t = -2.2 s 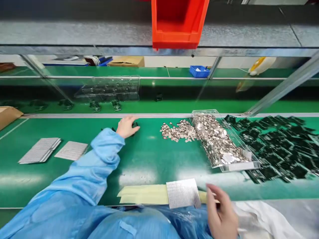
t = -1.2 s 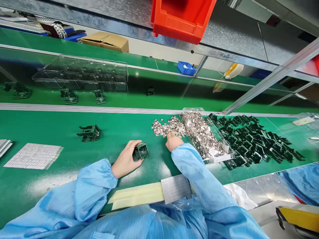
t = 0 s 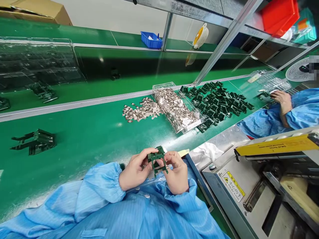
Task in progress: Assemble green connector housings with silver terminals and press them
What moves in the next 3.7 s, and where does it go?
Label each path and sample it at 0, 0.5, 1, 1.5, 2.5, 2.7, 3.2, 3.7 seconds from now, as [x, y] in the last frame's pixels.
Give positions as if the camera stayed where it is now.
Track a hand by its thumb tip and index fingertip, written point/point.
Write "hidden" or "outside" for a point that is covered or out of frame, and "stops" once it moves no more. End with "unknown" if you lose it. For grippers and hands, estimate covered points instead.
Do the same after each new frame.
green connector housing: [158, 161] [157, 161] [158, 169] [168, 150] [168, 155] [169, 157] [176, 168] outside
left hand: [155, 162]/[158, 153] [155, 164]/[155, 153] [156, 173]/[157, 162] [166, 155]/[167, 144] [166, 159]/[167, 148] [166, 162]/[169, 152] [174, 174]/[178, 161] outside
right hand: [161, 160]/[160, 163] [159, 161]/[159, 162] [163, 171]/[164, 173] [168, 167]/[164, 170] [177, 167]/[174, 165] [171, 161]/[170, 161] [178, 179]/[189, 159] outside

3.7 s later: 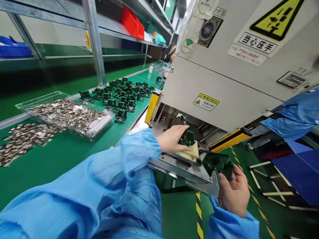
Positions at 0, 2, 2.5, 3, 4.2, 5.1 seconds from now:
green connector housing: [187, 137] [175, 124] stops
green connector housing: hidden hidden hidden hidden outside [51, 175]
green connector housing: [218, 164] [91, 89] hidden hidden hidden hidden
left hand: [187, 150]/[188, 129] [96, 88]/[90, 89] [4, 85]/outside outside outside [50, 183]/[38, 173]

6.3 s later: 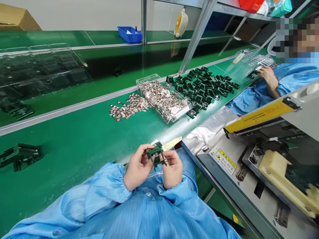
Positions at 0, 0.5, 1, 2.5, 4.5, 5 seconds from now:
green connector housing: [303, 181] [303, 181] [303, 181] [303, 181] [217, 119] hidden
green connector housing: [157, 155] [161, 140] [162, 138] [190, 172] outside hidden
left hand: [155, 157]/[154, 148] [163, 144]/[158, 135] [161, 144]/[158, 134] [183, 172]/[191, 161] [221, 126]/[219, 114] [191, 114]/[189, 102]
right hand: [160, 154]/[163, 155] [164, 155]/[161, 159] [160, 158]/[159, 164] [190, 190]/[204, 160] unknown

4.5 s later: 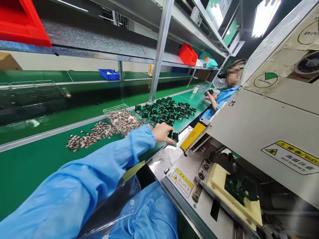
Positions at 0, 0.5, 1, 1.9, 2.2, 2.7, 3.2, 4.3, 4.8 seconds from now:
green connector housing: outside outside outside [38, 177] [69, 167] [69, 175] [73, 173] [85, 183] [85, 190]
small silver terminal: hidden hidden hidden [95, 141] [99, 159] [95, 159] [90, 171] hidden hidden
left hand: [173, 143]/[172, 132] [141, 135]/[140, 125] outside [39, 181]/[38, 170] [68, 174]/[64, 162] [72, 183]/[61, 164] [71, 182]/[72, 165] [79, 187]/[85, 174] [81, 195]/[86, 181]

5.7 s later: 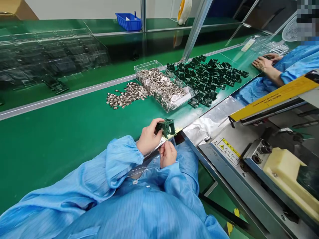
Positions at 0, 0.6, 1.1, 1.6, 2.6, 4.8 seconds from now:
green connector housing: [309, 181] [309, 181] [309, 181] [309, 181] outside [210, 105]
green connector housing: [167, 127] [165, 126] [164, 126] [169, 138] outside outside
left hand: [160, 131]/[163, 121] [159, 131]/[161, 120] [159, 130]/[160, 119] [166, 140]/[167, 129] [316, 201]/outside [219, 113]/[217, 104]
right hand: [168, 141]/[163, 149] [154, 151]/[150, 159] [150, 157]/[152, 164] [177, 145]/[173, 143] outside unknown

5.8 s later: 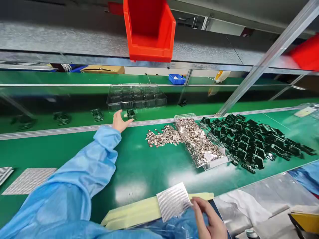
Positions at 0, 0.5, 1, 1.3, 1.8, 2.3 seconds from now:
green connector housing: [130, 114] [132, 138] [128, 158] [139, 157] [174, 190] [175, 194]
left hand: [132, 120]/[123, 111] [137, 141]/[133, 132] [131, 164]/[125, 146] [146, 166]/[139, 153] [173, 202]/[173, 182] [171, 197]/[173, 184]

